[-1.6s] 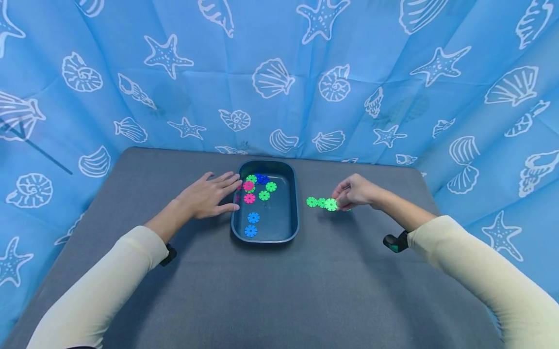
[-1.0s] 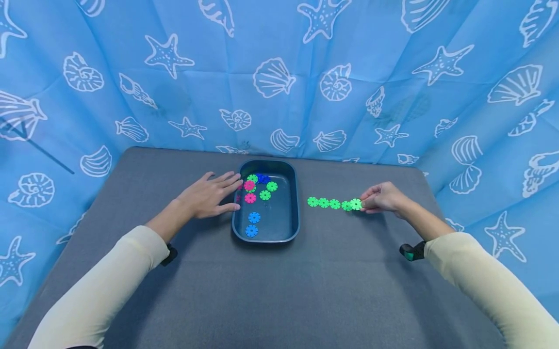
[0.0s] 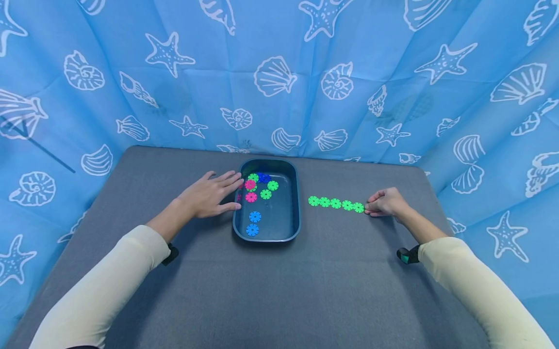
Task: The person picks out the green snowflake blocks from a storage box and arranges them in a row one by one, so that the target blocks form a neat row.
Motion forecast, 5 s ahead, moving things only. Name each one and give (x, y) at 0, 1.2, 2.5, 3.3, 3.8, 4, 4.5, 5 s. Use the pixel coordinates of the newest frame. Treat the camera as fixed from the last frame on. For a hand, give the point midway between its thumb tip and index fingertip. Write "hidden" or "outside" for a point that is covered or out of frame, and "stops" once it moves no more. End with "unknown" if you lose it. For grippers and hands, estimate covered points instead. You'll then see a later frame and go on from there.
green snowflake block: (266, 194) (266, 194) (255, 196) (244, 197) (241, 196) (240, 195) (244, 197) (249, 196)
right hand: (372, 206) (282, 179) (264, 186) (253, 193) (248, 193) (248, 192) (252, 192) (259, 194)

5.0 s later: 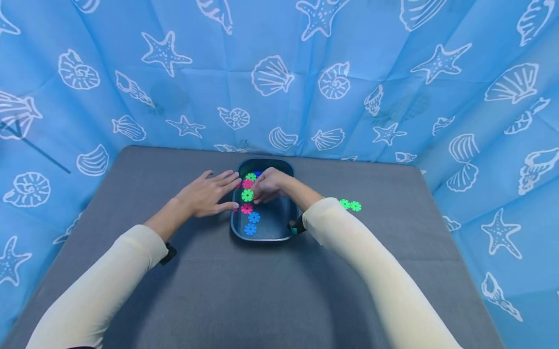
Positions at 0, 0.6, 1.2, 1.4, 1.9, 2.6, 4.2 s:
green snowflake block: (247, 196) (284, 199) (329, 197) (344, 197) (368, 203) (367, 207) hidden
right hand: (257, 194) (294, 196) (339, 194) (354, 194) (379, 200) (380, 206) (294, 163)

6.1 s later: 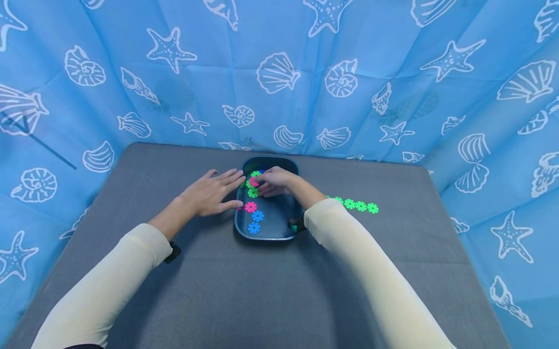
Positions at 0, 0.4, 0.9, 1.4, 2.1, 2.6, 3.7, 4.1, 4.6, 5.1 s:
green snowflake block: (253, 193) (248, 192) (243, 194) (242, 193) (250, 191) (279, 184) (379, 199) (387, 208) stops
right hand: (261, 180) (257, 182) (251, 188) (251, 188) (261, 187) (289, 180) (389, 197) (398, 206) (398, 207) (388, 188)

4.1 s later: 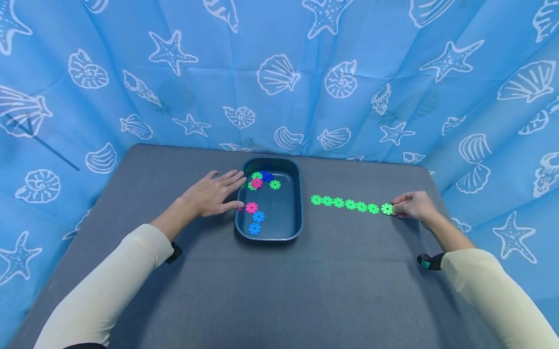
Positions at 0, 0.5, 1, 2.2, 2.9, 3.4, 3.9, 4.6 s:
green snowflake block: (275, 184) (275, 184) (275, 184) (275, 184) (266, 188) (251, 196) (244, 196) (241, 195)
right hand: (399, 207) (398, 208) (388, 188) (282, 172) (274, 178) (261, 183) (255, 184) (251, 186)

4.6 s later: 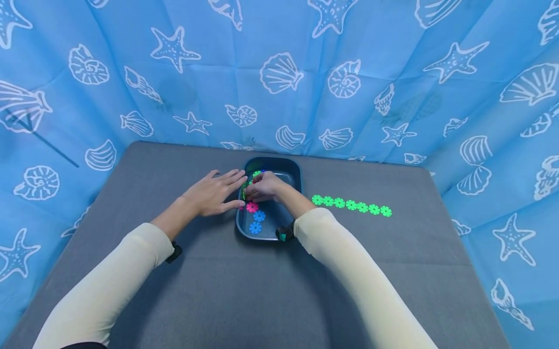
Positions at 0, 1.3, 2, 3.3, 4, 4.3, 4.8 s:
green snowflake block: (243, 194) (253, 195) (313, 187) (398, 212) stops
right hand: (253, 185) (263, 189) (324, 183) (410, 212) (407, 205) (386, 182) (323, 157)

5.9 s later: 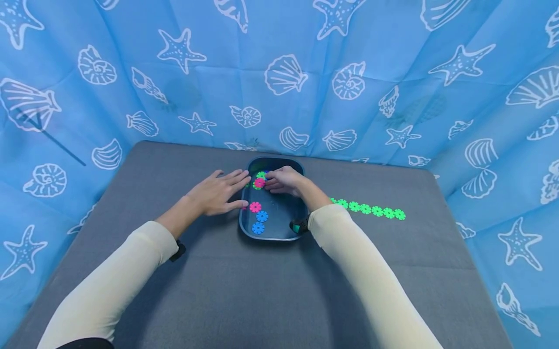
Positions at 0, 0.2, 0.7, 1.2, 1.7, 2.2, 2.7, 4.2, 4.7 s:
green snowflake block: (255, 185) (255, 184) (255, 181) (254, 178) (255, 177) (252, 182) (256, 184) (334, 200) (384, 210)
right hand: (271, 177) (269, 176) (263, 178) (260, 180) (257, 180) (259, 178) (262, 181) (344, 196) (395, 208)

